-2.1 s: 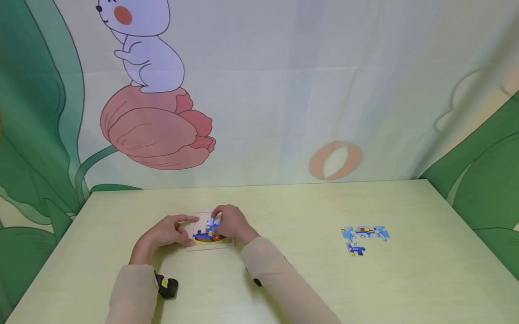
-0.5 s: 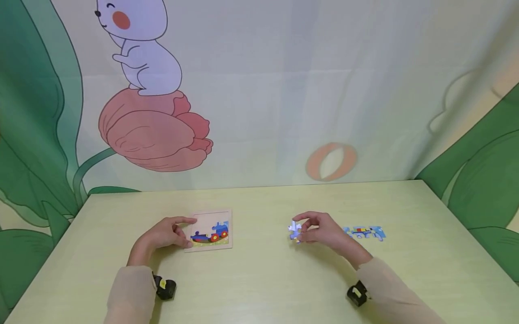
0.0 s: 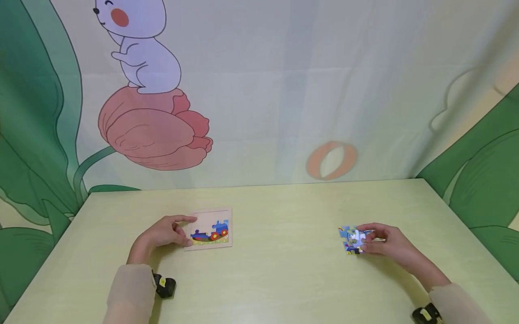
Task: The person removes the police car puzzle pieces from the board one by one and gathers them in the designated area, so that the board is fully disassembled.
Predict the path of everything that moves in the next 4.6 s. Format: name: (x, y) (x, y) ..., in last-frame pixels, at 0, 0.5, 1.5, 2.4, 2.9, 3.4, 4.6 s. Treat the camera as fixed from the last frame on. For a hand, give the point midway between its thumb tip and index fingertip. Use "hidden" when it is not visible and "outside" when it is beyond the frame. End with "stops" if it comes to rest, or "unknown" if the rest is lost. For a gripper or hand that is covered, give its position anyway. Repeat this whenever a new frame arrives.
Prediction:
blue and white puzzle piece: (359, 239) (370, 246) stops
blue puzzle edge piece: (221, 226) (221, 226) (221, 226) (221, 226) (222, 226) (222, 226) (230, 232)
right hand: (350, 231) (362, 237) (359, 238) (261, 219) (228, 218) (224, 221) (235, 221)

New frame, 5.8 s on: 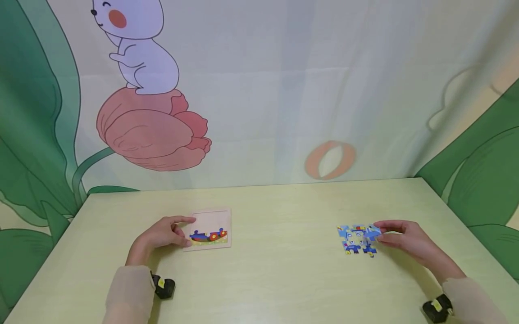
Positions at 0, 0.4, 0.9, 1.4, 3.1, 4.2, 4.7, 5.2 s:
blue puzzle edge piece: (372, 233) (385, 240) (384, 244) (384, 246) hidden (385, 245) stops
right hand: (365, 226) (378, 232) (378, 236) (378, 238) unknown

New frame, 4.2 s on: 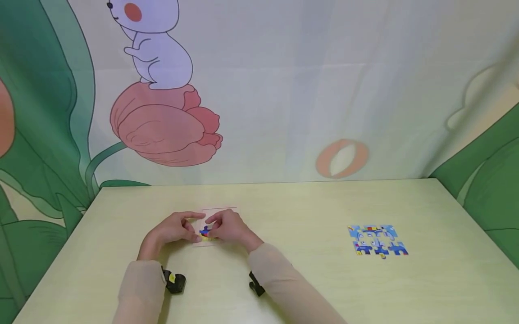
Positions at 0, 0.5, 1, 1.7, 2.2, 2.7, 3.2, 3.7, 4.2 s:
blue and yellow puzzle corner piece: (205, 233) (205, 234) (205, 232) (225, 232) (311, 239) (364, 264) (369, 266) stops
right hand: (212, 224) (212, 228) (211, 228) (229, 224) (306, 231) (354, 253) (357, 255) (360, 260) (362, 260)

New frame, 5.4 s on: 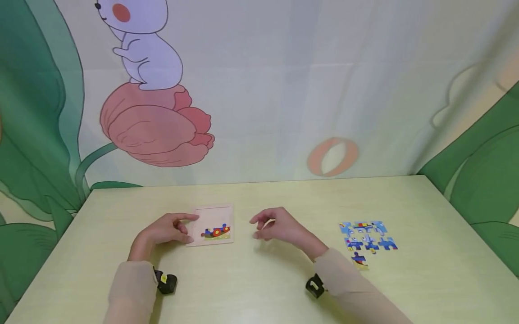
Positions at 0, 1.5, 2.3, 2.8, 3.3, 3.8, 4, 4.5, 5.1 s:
blue puzzle piece with red headlight: (212, 234) (210, 233) (210, 233) (207, 236) (215, 230) (291, 234) (323, 240) (378, 257) (376, 261)
right hand: (254, 225) (219, 228) (218, 228) (217, 230) (223, 225) (292, 225) (321, 230) (371, 244) (371, 253)

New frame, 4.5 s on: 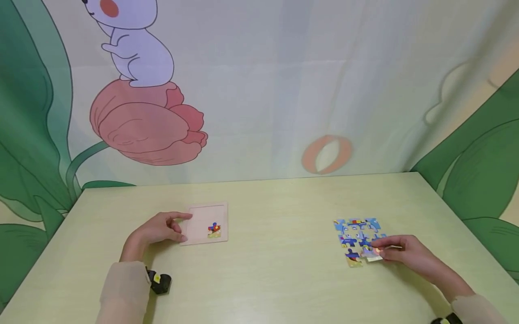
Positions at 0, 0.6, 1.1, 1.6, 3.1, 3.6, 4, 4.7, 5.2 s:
red, blue and yellow puzzle corner piece: (214, 229) (214, 229) (214, 229) (214, 229) (214, 229) (214, 229) (214, 230) (211, 229) (240, 232)
right hand: (365, 241) (365, 249) (363, 252) (364, 253) (237, 224) (218, 223) (219, 224) (219, 222) (243, 224)

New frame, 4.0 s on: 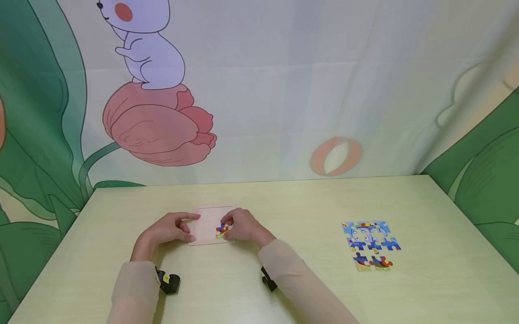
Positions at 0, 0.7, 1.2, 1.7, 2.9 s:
red, blue and yellow puzzle corner piece: (222, 230) (219, 230) (247, 233) (320, 238) hidden
right hand: (227, 225) (227, 222) (251, 225) (317, 228) unknown

